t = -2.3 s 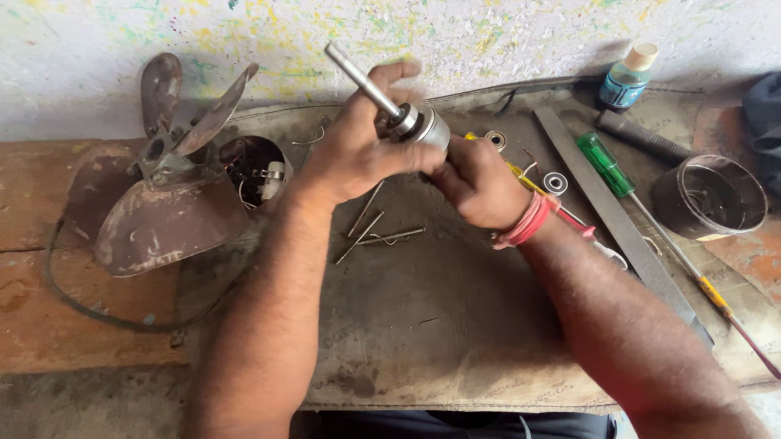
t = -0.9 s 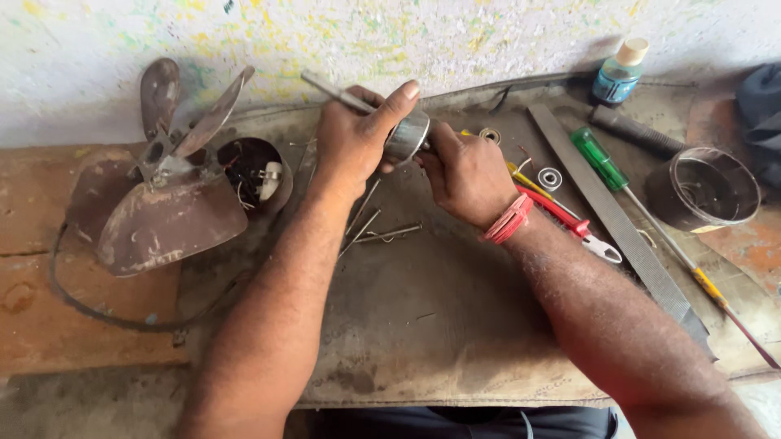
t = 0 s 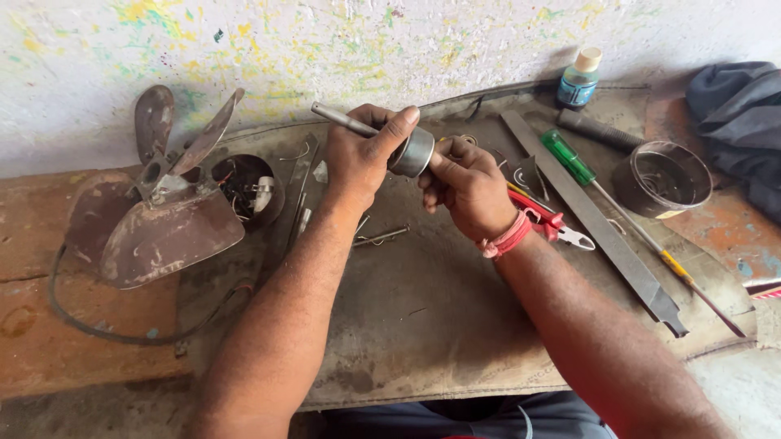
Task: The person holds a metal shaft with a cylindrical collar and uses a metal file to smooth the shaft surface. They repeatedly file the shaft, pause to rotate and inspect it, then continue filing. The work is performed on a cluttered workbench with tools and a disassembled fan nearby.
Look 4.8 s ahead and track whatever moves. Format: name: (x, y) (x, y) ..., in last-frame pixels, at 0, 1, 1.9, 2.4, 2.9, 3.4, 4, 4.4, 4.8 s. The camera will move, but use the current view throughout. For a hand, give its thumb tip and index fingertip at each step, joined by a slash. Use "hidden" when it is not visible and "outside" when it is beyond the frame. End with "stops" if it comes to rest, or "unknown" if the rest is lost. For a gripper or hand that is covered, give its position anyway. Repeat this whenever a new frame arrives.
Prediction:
metal rotor shaft with cylindrical collar: (409, 150) (420, 182) (420, 181) (422, 176) (422, 179) (421, 172) (413, 165) (394, 156) (413, 171)
long flat metal file: (588, 216) (588, 216) (588, 216) (589, 207) (588, 210) (604, 213) (500, 183) (487, 203) (485, 210)
left hand: (411, 110)/(399, 125) (438, 197)/(434, 162) (439, 195)/(440, 163) (443, 176)/(429, 166) (447, 169)/(430, 170) (448, 166)/(432, 167) (434, 165)/(413, 145) (413, 151)/(406, 149) (423, 156)/(425, 165)
right hand: (436, 153)/(429, 157) (458, 163)/(457, 159) (625, 240)/(636, 241) (604, 252)/(623, 240) (606, 250)/(618, 234) (609, 230)/(614, 205) (513, 218)/(512, 176) (517, 253)/(517, 210) (508, 252)/(505, 210)

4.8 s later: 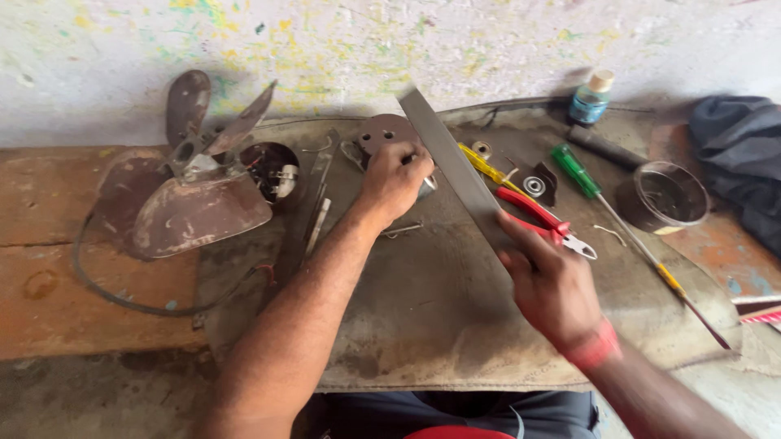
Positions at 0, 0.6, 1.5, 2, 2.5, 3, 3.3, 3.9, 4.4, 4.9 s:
metal rotor shaft with cylindrical collar: (417, 174) (427, 168) (404, 161) (406, 164) (423, 166) (413, 162) (407, 165) (423, 166) (428, 171) (415, 169)
long flat metal file: (484, 212) (474, 178) (503, 257) (464, 199) (481, 173) (503, 241) (496, 260) (494, 248) (509, 184) (505, 258)
left hand: (428, 160)/(429, 170) (446, 169)/(422, 111) (421, 157)/(375, 94) (430, 154)/(384, 83) (453, 171)/(450, 124) (426, 162)/(376, 96) (422, 166)/(376, 98) (438, 167)/(398, 93) (452, 161)/(427, 108) (435, 162)/(382, 89)
right hand: (503, 252)/(503, 213) (485, 225)/(487, 188) (532, 312)/(532, 274) (486, 256)/(487, 219) (491, 179)/(485, 160) (534, 305)/(535, 269) (524, 315)/(526, 279) (517, 300)/(515, 265) (529, 221)/(527, 189) (537, 319)/(539, 286)

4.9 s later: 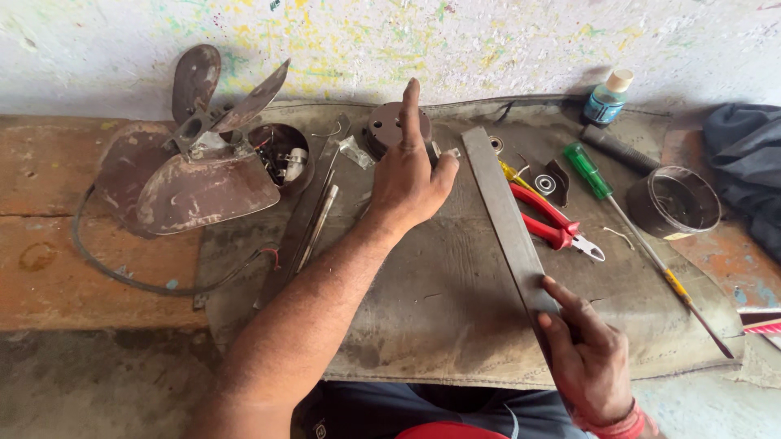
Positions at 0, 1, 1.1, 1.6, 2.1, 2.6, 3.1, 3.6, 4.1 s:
metal rotor shaft with cylindrical collar: (432, 156) (442, 169) (432, 169) (434, 182) (436, 183) (434, 183) (428, 179) (430, 178) (420, 164)
long flat metal file: (520, 252) (481, 185) (477, 162) (516, 205) (508, 208) (507, 210) (502, 211) (503, 211) (511, 198)
left hand: (452, 150)/(405, 70) (453, 164)/(458, 103) (460, 179)/(479, 127) (451, 182)/(434, 157) (458, 190)/(446, 168) (462, 186)/(446, 173) (453, 194)/(426, 157) (449, 184)/(424, 164) (424, 144)/(419, 158)
right hand: (546, 316)/(550, 282) (496, 214)/(498, 184) (485, 169)/(485, 146) (535, 234)/(531, 202) (526, 238)/(526, 206) (524, 237)/(525, 205) (522, 239)/(524, 206) (522, 239)/(526, 206) (534, 250)/(536, 212)

